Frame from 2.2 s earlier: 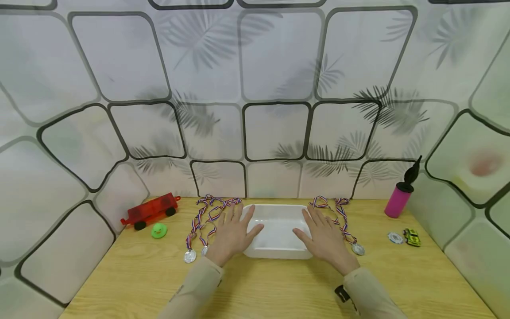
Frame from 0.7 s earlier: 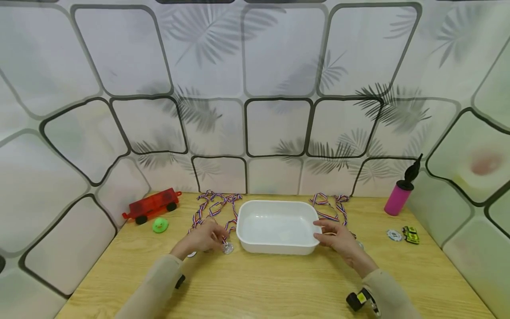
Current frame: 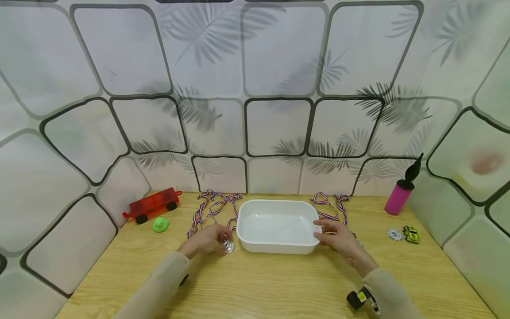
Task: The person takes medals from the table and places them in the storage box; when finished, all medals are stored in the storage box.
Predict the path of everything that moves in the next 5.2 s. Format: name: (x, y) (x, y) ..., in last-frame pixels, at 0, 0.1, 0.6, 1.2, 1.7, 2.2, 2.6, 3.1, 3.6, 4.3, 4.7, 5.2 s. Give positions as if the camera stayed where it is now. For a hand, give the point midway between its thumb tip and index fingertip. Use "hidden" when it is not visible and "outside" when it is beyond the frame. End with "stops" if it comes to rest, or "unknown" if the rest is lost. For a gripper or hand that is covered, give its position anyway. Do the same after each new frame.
silver medal with striped ribbon: (229, 246) (229, 246) (230, 246) (230, 230) (229, 211) (229, 191) (229, 175) (231, 155) (247, 172) (257, 193) (270, 205) (280, 211)
left hand: (229, 248) (229, 247) (229, 244) (227, 226) (230, 208) (232, 190) (231, 173) (233, 153) (248, 171) (260, 188) (273, 200) (281, 205)

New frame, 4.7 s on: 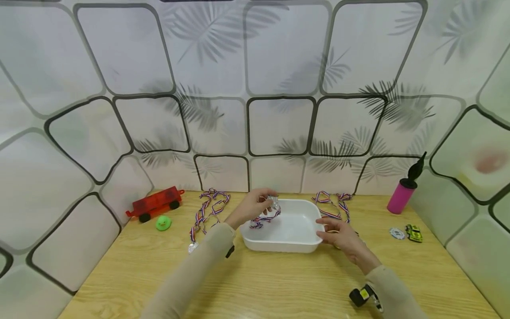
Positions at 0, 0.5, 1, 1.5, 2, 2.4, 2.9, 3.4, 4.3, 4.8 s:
silver medal with striped ribbon: (273, 204) (283, 210) (288, 210) (295, 212) (302, 220) (305, 226) stops
left hand: (276, 198) (283, 204) (289, 205) (294, 210) (300, 217) (302, 224) (301, 224) (292, 214) (255, 210) (235, 215)

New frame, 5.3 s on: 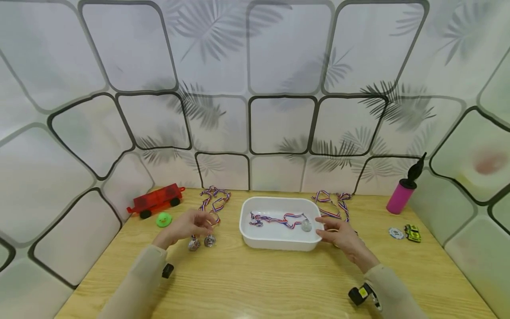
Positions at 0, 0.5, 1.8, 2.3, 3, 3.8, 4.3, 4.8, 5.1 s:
silver medal with striped ribbon: (210, 240) (210, 240) (220, 228) (225, 214) (227, 183) (231, 154) (242, 151) (251, 172) (254, 178)
left hand: (214, 228) (210, 236) (222, 223) (229, 207) (230, 182) (232, 151) (245, 150) (254, 172) (258, 178)

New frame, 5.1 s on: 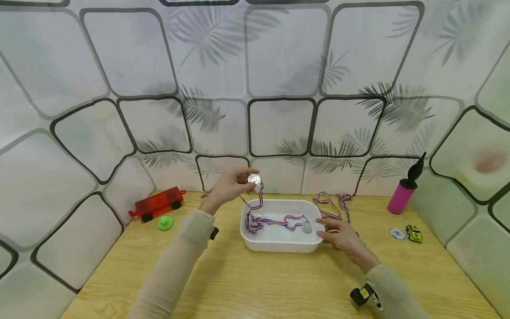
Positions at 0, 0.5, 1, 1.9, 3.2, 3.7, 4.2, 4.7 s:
silver medal with striped ribbon: (254, 180) (266, 192) (273, 194) (290, 212) (296, 228) stops
left hand: (258, 179) (268, 190) (275, 191) (290, 209) (292, 225) (288, 221) (270, 216) (251, 217)

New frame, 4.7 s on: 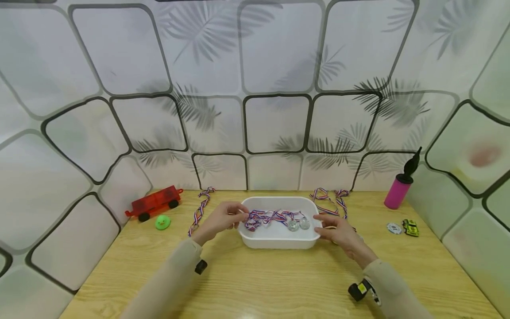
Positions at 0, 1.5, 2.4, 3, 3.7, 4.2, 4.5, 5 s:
silver medal with striped ribbon: hidden (193, 246) (195, 245) (205, 229) (209, 214) (213, 204) (214, 194) (216, 180)
left hand: (248, 215) (194, 239) (198, 246) (207, 226) (213, 210) (216, 200) (215, 189) (217, 174)

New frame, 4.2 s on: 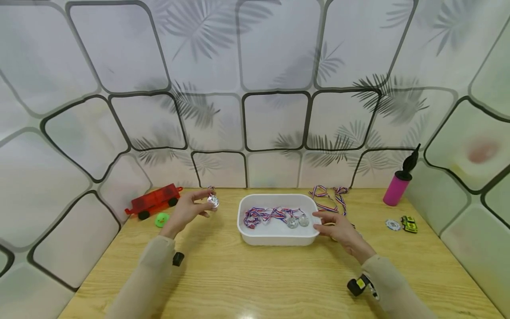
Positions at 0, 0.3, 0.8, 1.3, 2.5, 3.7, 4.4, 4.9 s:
silver medal with striped ribbon: (213, 202) (213, 192) (216, 178) (224, 163) (253, 162) (260, 196) (272, 207) (277, 214)
left hand: (215, 197) (214, 187) (216, 172) (223, 156) (251, 155) (261, 189) (271, 202) (276, 211)

